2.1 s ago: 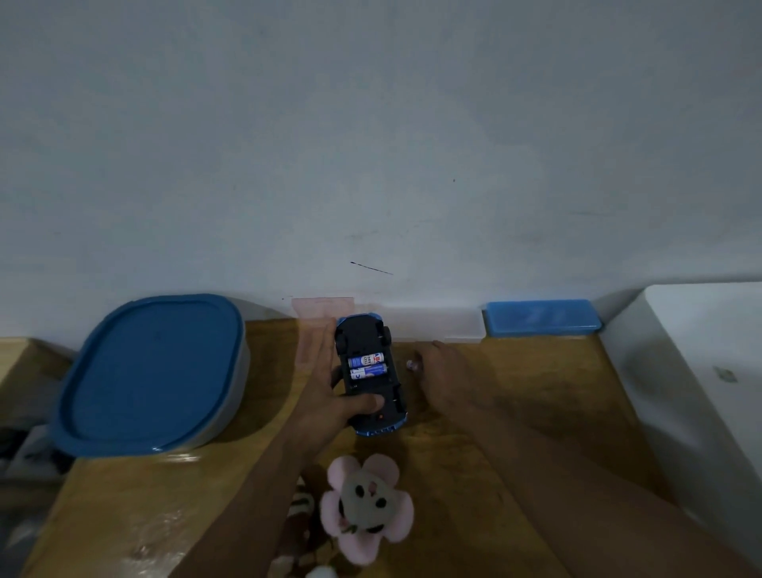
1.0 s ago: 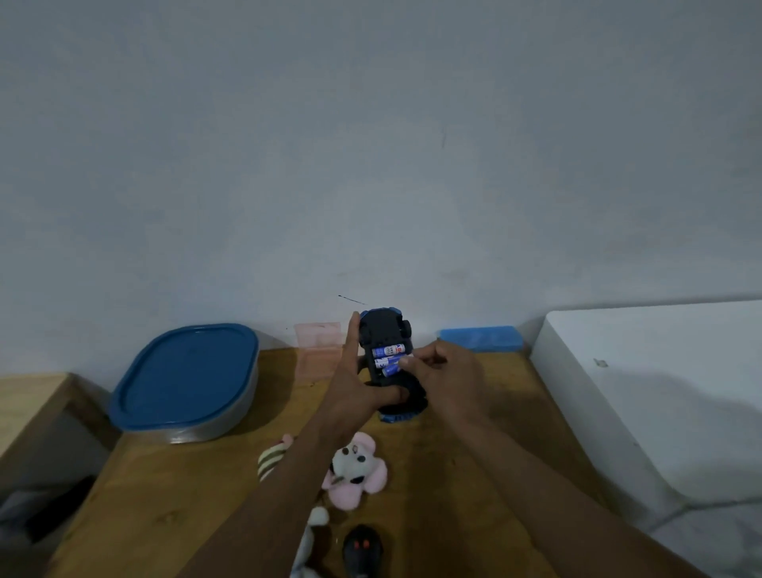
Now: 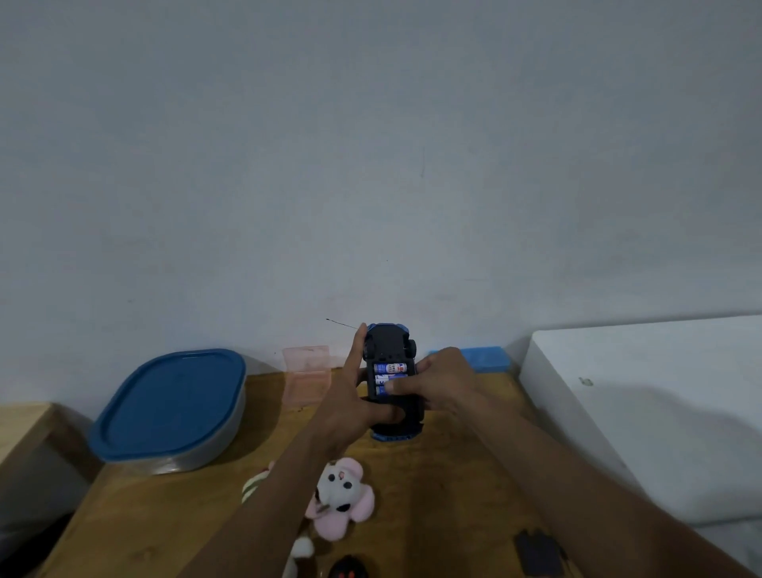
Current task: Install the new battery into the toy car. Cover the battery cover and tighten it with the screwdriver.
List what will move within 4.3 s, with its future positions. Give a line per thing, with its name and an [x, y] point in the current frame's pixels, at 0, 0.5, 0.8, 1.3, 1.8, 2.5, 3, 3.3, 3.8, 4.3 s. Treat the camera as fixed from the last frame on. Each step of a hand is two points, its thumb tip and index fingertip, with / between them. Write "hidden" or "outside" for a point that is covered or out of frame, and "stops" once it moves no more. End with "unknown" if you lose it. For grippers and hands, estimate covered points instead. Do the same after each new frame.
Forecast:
blue toy car: [392, 380] [376, 403] [383, 422] [434, 433] [482, 466] [495, 573] [501, 558] [496, 551] [485, 509] [457, 496]
blue AA battery: [386, 390] [370, 412] [381, 429] [432, 439] [484, 475] outside [505, 571] [499, 564] [486, 520] [455, 505]
black battery cover: [538, 553] [538, 553] [538, 553] [538, 553] [538, 553] [538, 553] [534, 555] [537, 556] [537, 480] [461, 469]
left hand: [400, 412]/[366, 323] [382, 441]/[356, 340] [390, 459]/[358, 355] [443, 469]/[406, 366] [490, 504]/[460, 402] outside/[455, 507] outside/[460, 495] outside/[458, 489] [512, 562]/[448, 448] [465, 545]/[426, 429]
right hand: [385, 387]/[406, 382] [364, 410]/[395, 408] [381, 423]/[403, 423] [445, 428]/[456, 426] [491, 449]/[498, 453] [557, 567]/[553, 542] [554, 573]/[548, 536] [558, 549]/[557, 541] [564, 476]/[567, 474] [488, 460]/[490, 455]

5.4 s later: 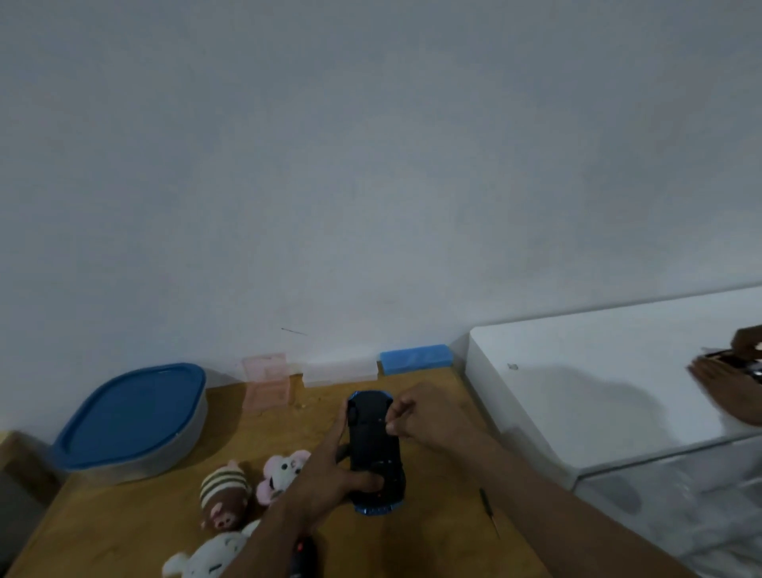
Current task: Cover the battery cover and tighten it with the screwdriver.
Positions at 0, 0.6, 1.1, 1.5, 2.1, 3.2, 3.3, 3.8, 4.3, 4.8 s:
blue toy car: [375, 452] [376, 438] [367, 431] [367, 432] [367, 434] [360, 438] [361, 437] [365, 438] [373, 451] [402, 479]
black battery cover: [376, 443] [374, 429] [366, 425] [366, 425] [366, 430] [359, 431] [359, 431] [362, 433] [369, 443] [401, 472]
left hand: [382, 490]/[351, 399] [384, 474]/[352, 385] [375, 466]/[347, 379] [370, 465]/[347, 379] [373, 469]/[347, 379] [369, 469]/[350, 386] [369, 470]/[351, 385] [372, 477]/[349, 385] [384, 477]/[351, 402] [414, 512]/[383, 436]
right hand: [386, 427]/[387, 426] [376, 422]/[395, 418] [380, 411]/[380, 404] [386, 409]/[384, 406] [384, 413]/[384, 410] [358, 412]/[349, 391] [356, 412]/[348, 392] [362, 413]/[361, 400] [371, 420]/[365, 411] [443, 446]/[441, 446]

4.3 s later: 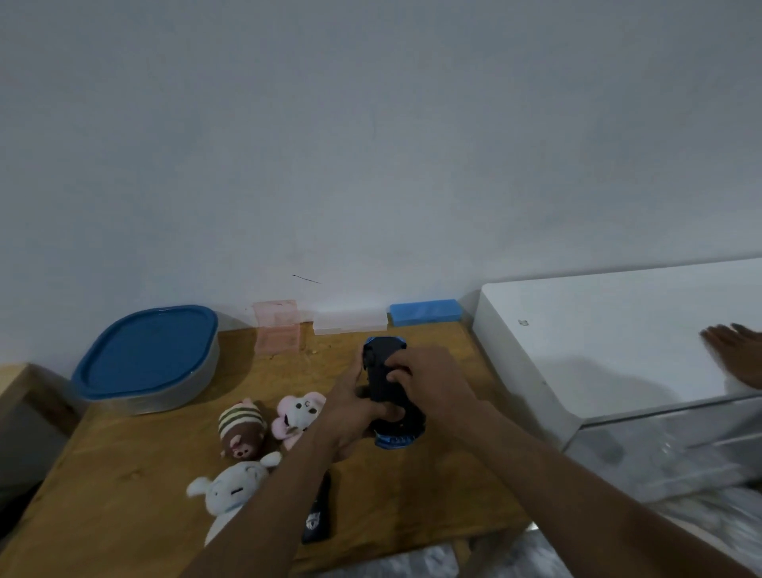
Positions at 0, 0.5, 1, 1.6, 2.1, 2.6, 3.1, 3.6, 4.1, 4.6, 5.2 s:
blue toy car: [392, 391] [417, 418] [446, 437] [447, 404] [420, 369] [402, 371] [397, 382] [399, 380] [400, 373] stops
black battery cover: [388, 384] [415, 412] [446, 434] [446, 399] [418, 364] [399, 365] [396, 375] [397, 373] [399, 365] stops
small screwdriver: [497, 457] [497, 457] [493, 411] [488, 355] [448, 328] [428, 324] [430, 330] [426, 328] [427, 320] stops
left hand: [403, 414]/[369, 345] [427, 447]/[398, 379] [462, 466]/[426, 401] [455, 431]/[433, 364] [432, 395]/[397, 331] [408, 398]/[383, 331] [403, 409]/[377, 340] [405, 408]/[382, 339] stops
right hand: [391, 361]/[384, 354] [458, 390]/[455, 391] [492, 443]/[492, 442] [482, 358]/[479, 358] [449, 325]/[449, 324] [426, 324]/[424, 323] [414, 323]/[408, 313] [411, 323]/[401, 307] [411, 314]/[404, 306] stops

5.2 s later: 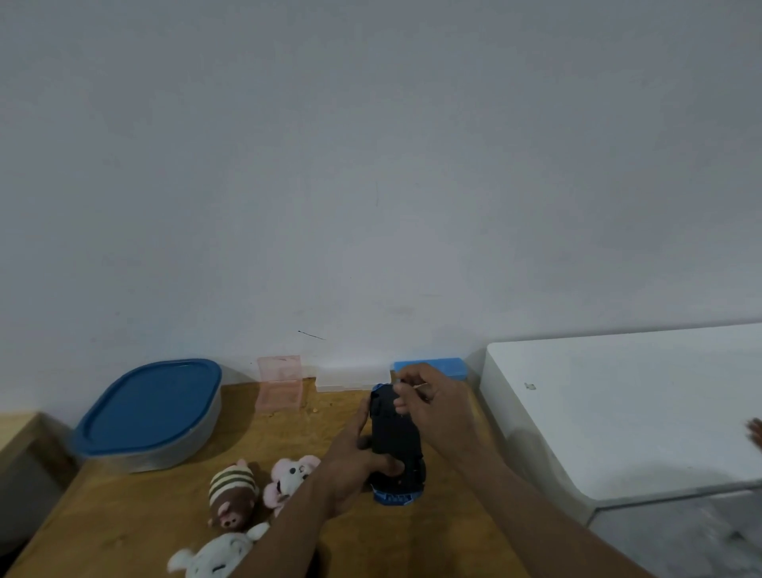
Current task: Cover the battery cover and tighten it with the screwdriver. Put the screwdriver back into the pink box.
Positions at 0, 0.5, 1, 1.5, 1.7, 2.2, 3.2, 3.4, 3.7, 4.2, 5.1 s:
blue toy car: [396, 443] [395, 442] [397, 444] [422, 476] [434, 497] [450, 507] [438, 499] [431, 500] [423, 503] [425, 507] [422, 513]
black battery cover: [395, 434] [394, 433] [395, 436] [417, 470] [428, 494] [439, 506] hidden hidden hidden hidden hidden
small screwdriver: [412, 389] [410, 389] [414, 393] [455, 419] [472, 455] [494, 476] [493, 472] [492, 475] [496, 477] [503, 474] [397, 401]
left hand: [398, 476]/[377, 398] [397, 475]/[376, 398] [403, 474]/[378, 399] [426, 508]/[398, 433] [439, 533]/[408, 453] [452, 538]/[426, 475] [444, 501]/[409, 460] [443, 503]/[399, 459] [439, 514]/[391, 457] [438, 513]/[400, 467] [333, 431]/[307, 410]
right hand: [400, 382]/[396, 376] [398, 383]/[392, 373] [402, 386]/[396, 378] [442, 410]/[448, 405] [458, 438]/[464, 432] [474, 464]/[477, 456] [468, 460]/[471, 451] [468, 463]/[470, 454] [472, 466]/[474, 457] [480, 466]/[483, 457] [384, 402]/[385, 397]

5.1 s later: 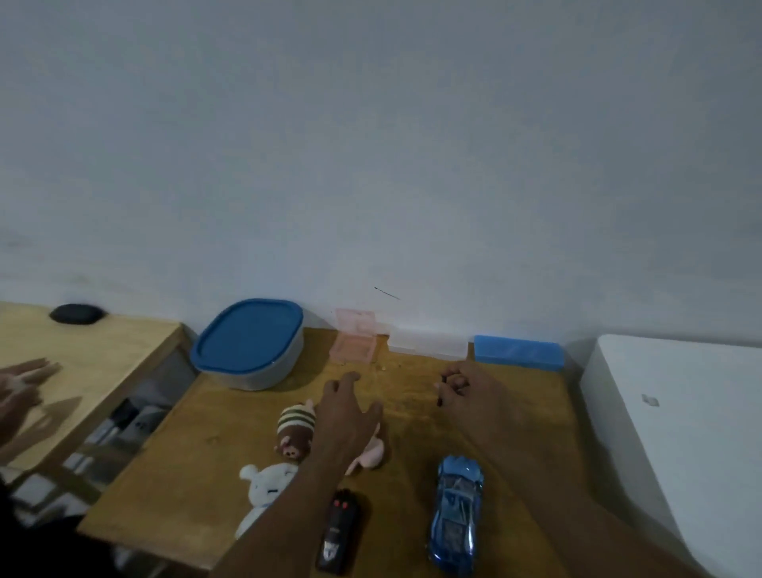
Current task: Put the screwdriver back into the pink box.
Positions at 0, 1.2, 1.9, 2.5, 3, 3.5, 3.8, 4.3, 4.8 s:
small screwdriver: [442, 391] [329, 319] [326, 317] [326, 317] [326, 317] [326, 317] [326, 317] hidden hidden
left hand: [381, 399]/[360, 372] [330, 351]/[335, 343] [332, 343]/[336, 341] [331, 341]/[333, 341] [334, 336]/[337, 334] [335, 334]/[339, 338] [333, 334]/[337, 335] [330, 331]/[331, 321] [251, 337]/[247, 318]
right hand: [438, 383]/[441, 377] [359, 333]/[361, 330] [370, 325]/[373, 323] [362, 332]/[362, 329] [363, 344]/[361, 339] [366, 342]/[363, 338] [367, 344]/[360, 342] [360, 324]/[366, 319] [311, 343]/[319, 333]

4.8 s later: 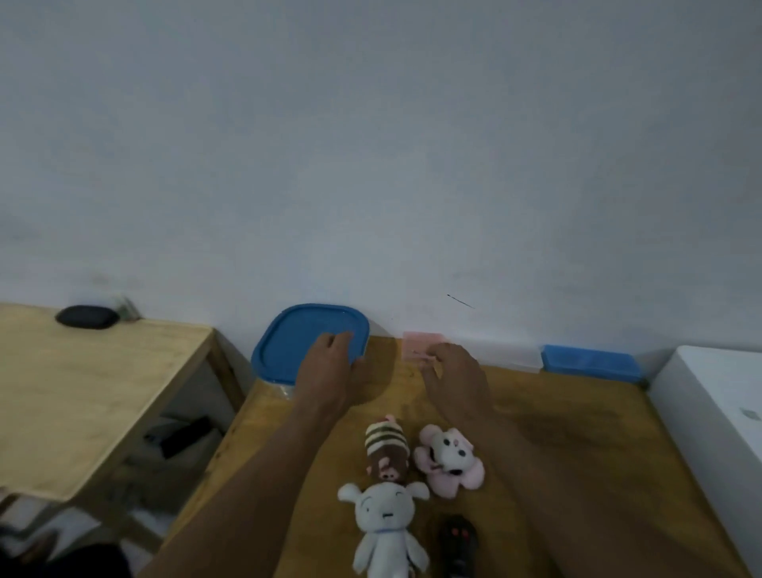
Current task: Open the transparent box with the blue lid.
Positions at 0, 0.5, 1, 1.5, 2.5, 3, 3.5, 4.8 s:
blue container lid: [310, 341] [310, 341] [310, 347] [315, 351] [313, 346] [308, 339] [294, 339] [256, 496]
left hand: [360, 352]/[348, 330] [280, 344]/[272, 324] [287, 329]/[276, 308] [297, 340]/[279, 318] [297, 333]/[274, 311] [292, 326]/[274, 301] [275, 328]/[257, 299] [230, 478]/[214, 436]
right hand: [425, 359]/[426, 348] [345, 347]/[352, 338] [341, 328]/[356, 326] [335, 336]/[360, 332] [333, 331]/[361, 318] [328, 326]/[352, 309] [319, 326]/[356, 315] [322, 471]/[317, 475]

